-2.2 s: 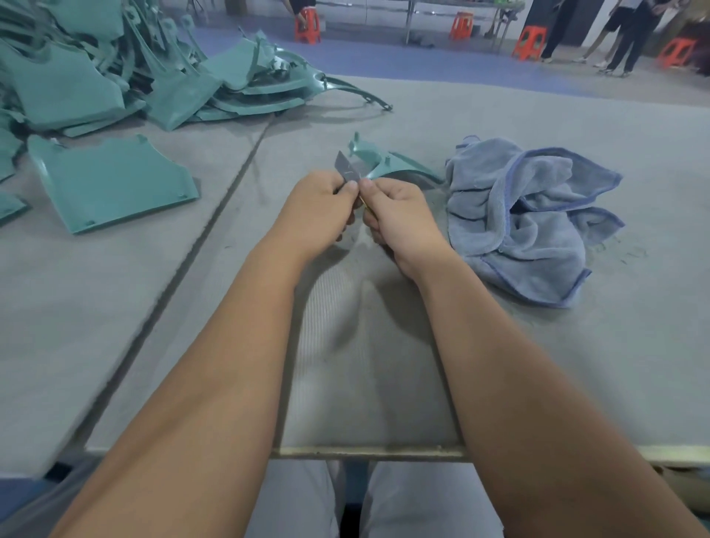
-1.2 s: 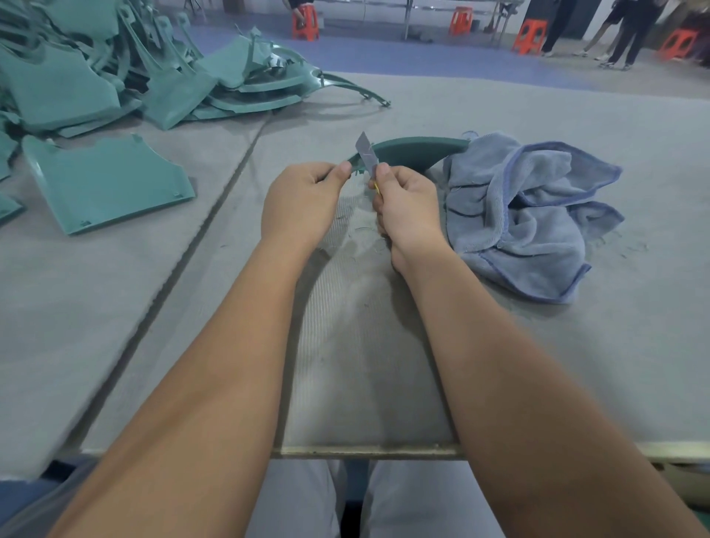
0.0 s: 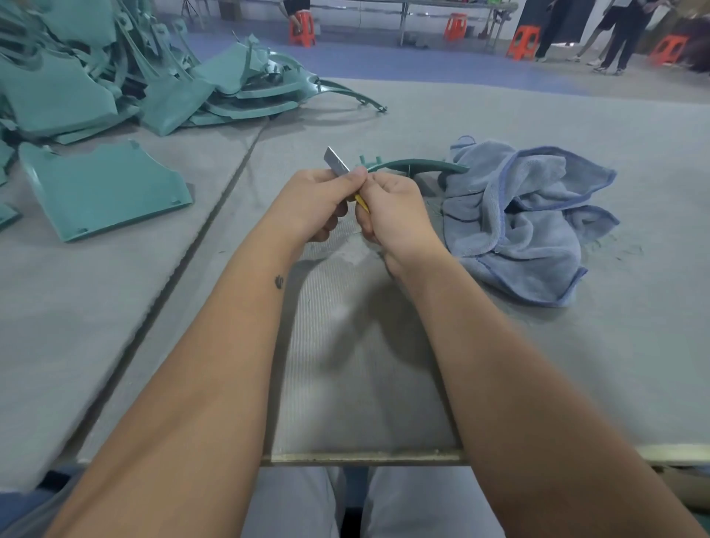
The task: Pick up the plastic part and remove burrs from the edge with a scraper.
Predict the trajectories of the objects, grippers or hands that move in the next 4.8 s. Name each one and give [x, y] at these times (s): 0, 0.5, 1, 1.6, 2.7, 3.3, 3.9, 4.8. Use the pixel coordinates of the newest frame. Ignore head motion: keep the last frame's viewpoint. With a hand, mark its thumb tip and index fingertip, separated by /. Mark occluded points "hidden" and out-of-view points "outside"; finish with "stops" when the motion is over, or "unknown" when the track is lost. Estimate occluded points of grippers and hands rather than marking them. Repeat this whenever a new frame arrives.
teal plastic part with curved arm: [405, 166] [391, 167] [399, 157] [381, 156] [380, 158] [379, 163] [379, 163] [367, 145]
yellow-handled scraper knife: [351, 184] [407, 175] [437, 175] [451, 154] [427, 178] [422, 178] [406, 180] [434, 180]
left hand: [364, 173]/[355, 197] [363, 178]/[365, 171] [353, 165]/[371, 168] [316, 176]/[328, 193] [326, 168]/[338, 160] [332, 173]/[345, 163] [332, 173]/[342, 162] [302, 160]/[312, 156]
right hand: [359, 180]/[359, 203] [416, 171]/[404, 191] [443, 172]/[429, 185] [462, 161]/[422, 178] [432, 173]/[418, 178] [425, 188]/[426, 198] [408, 186]/[410, 201] [433, 179]/[429, 185]

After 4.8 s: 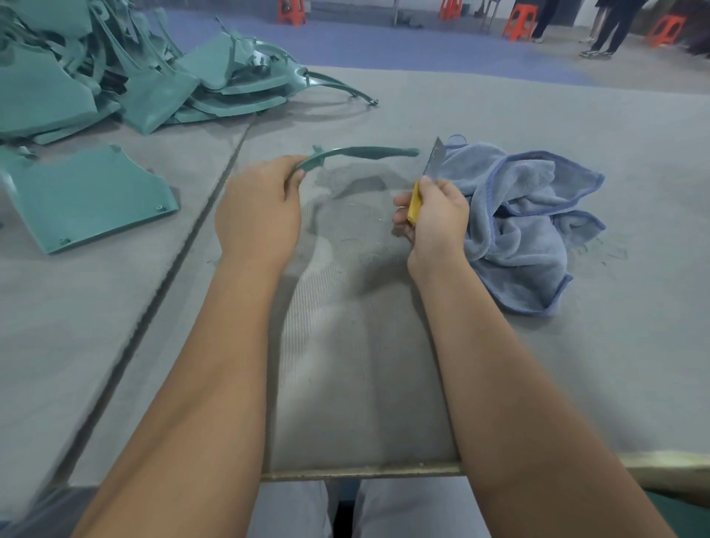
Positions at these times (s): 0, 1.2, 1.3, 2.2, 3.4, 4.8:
teal plastic part with curved arm: [355, 152] [345, 173] [344, 174] [347, 177] [327, 171] [327, 122]
yellow-handled scraper knife: [423, 186] [406, 188] [404, 189] [394, 196] [361, 208] [398, 231]
left hand: [290, 169]/[300, 163] [310, 171]/[306, 177] [309, 170]/[306, 177] [316, 176]/[314, 163] [315, 188]/[301, 189] [278, 162]/[296, 163]
right hand: [422, 185]/[418, 193] [410, 189]/[398, 210] [408, 190]/[399, 210] [398, 192]/[394, 213] [367, 209]/[369, 210] [474, 202]/[512, 162]

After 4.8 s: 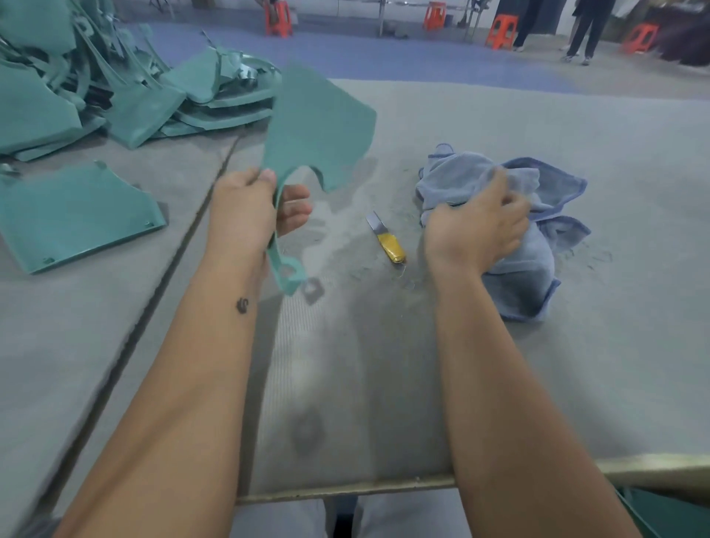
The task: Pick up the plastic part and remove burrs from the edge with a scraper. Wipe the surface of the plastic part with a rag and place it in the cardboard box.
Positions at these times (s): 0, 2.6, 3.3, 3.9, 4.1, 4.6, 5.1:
teal plastic part with curved arm: [313, 135] [351, 139] [352, 174] [345, 153] [348, 153] [349, 151] [362, 190]
blue-grey rag: [513, 220] [471, 219] [471, 229] [465, 230] [464, 229] [464, 231] [480, 233]
left hand: [265, 175]/[284, 176] [304, 182]/[316, 191] [332, 190]/[337, 187] [318, 180]/[321, 169] [318, 178]/[323, 169] [318, 179]/[324, 171] [328, 196]/[334, 195]
right hand: [462, 210]/[496, 170] [440, 180]/[439, 185] [413, 185]/[407, 178] [361, 211]/[369, 199] [374, 202]/[380, 188] [354, 209]/[363, 204] [424, 167]/[403, 166]

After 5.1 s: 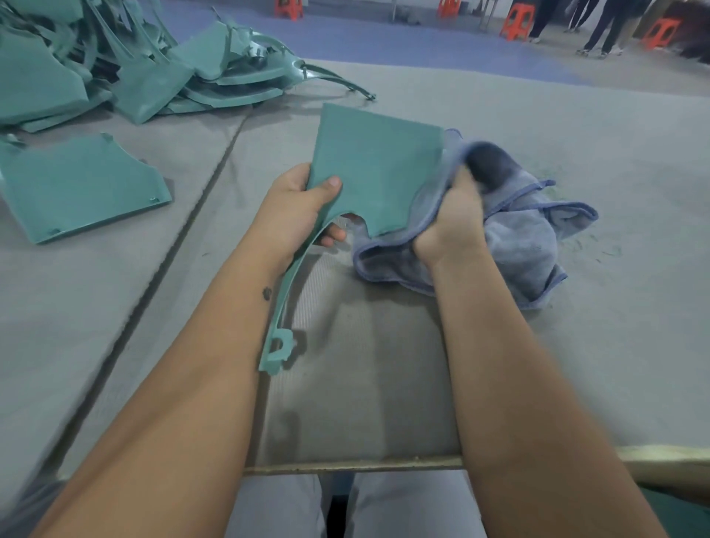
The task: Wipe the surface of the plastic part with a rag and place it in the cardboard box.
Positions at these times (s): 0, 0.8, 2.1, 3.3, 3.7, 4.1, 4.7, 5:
teal plastic part with curved arm: [372, 172] [328, 169] [312, 262] [325, 172] [325, 156] [328, 167] [328, 146] [326, 148]
blue-grey rag: [490, 220] [469, 201] [451, 203] [476, 213] [470, 212] [473, 214] [448, 212] [458, 211]
left hand: [336, 177]/[342, 176] [310, 181]/[316, 174] [347, 207]/[350, 170] [336, 211]/[334, 149] [309, 167]/[321, 146] [312, 171]/[321, 147] [278, 153]/[322, 166] [288, 150]/[331, 154]
right hand: [435, 151]/[413, 149] [522, 155]/[486, 151] [308, 188]/[303, 179] [365, 191]/[343, 195] [343, 194]/[344, 211] [359, 185]/[357, 201] [308, 213]/[333, 229] [337, 223]/[336, 225]

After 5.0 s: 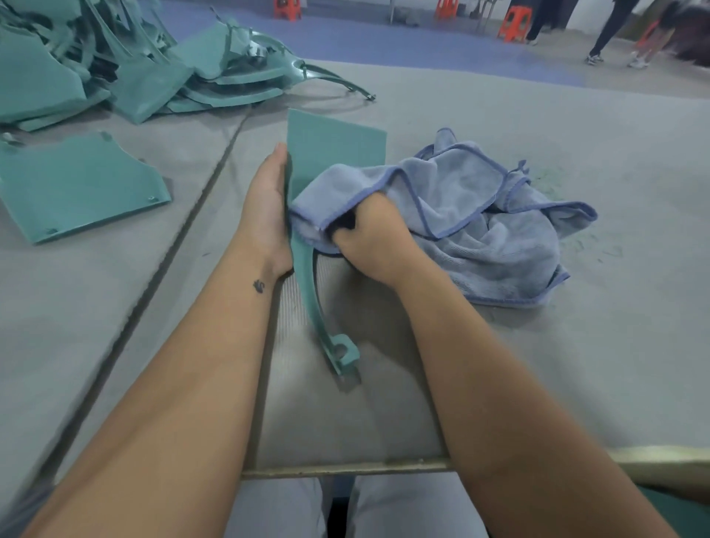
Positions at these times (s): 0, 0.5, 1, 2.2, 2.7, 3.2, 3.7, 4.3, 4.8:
teal plastic part with curved arm: [327, 148] [303, 153] [195, 132] [270, 136] [257, 144] [272, 140] [239, 134] [220, 124] [240, 137]
blue-grey rag: [460, 211] [473, 212] [491, 176] [469, 216] [483, 212] [469, 215] [483, 205] [485, 211] [482, 188]
left hand: [289, 149]/[333, 154] [286, 150]/[301, 155] [230, 168]/[226, 158] [321, 176]/[313, 169] [309, 176]/[296, 167] [320, 181]/[308, 169] [287, 178]/[270, 167] [270, 173]/[249, 154] [284, 177]/[258, 162]
right hand: [338, 223]/[337, 225] [365, 181]/[355, 161] [484, 150]/[476, 130] [375, 176]/[389, 163] [426, 164]/[408, 159] [370, 180]/[383, 165] [429, 149]/[436, 148] [425, 175]/[422, 170] [497, 163]/[466, 156]

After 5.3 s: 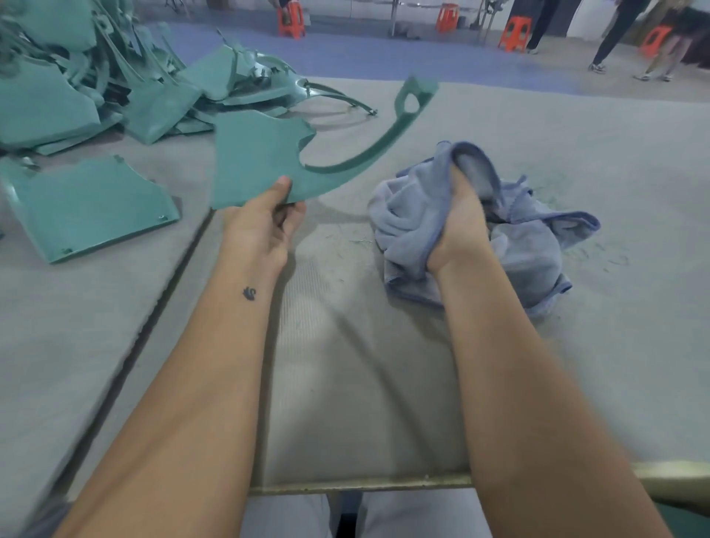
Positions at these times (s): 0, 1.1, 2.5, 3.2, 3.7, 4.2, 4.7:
teal plastic part with curved arm: [264, 159] [276, 171] [322, 165] [350, 184] [329, 179] [344, 147] [363, 167]
blue-grey rag: [490, 222] [478, 226] [500, 223] [478, 222] [472, 224] [461, 224] [478, 227]
left hand: [289, 184]/[278, 175] [297, 186]/[292, 175] [277, 169]/[300, 171] [325, 180]/[348, 185] [307, 179]/[333, 187] [296, 180]/[349, 181] [259, 192]/[273, 187]
right hand: [436, 167]/[418, 175] [435, 160]/[413, 165] [484, 165]/[478, 164] [373, 179]/[367, 183] [379, 213]/[379, 222] [338, 216]/[343, 188] [396, 192]/[390, 182]

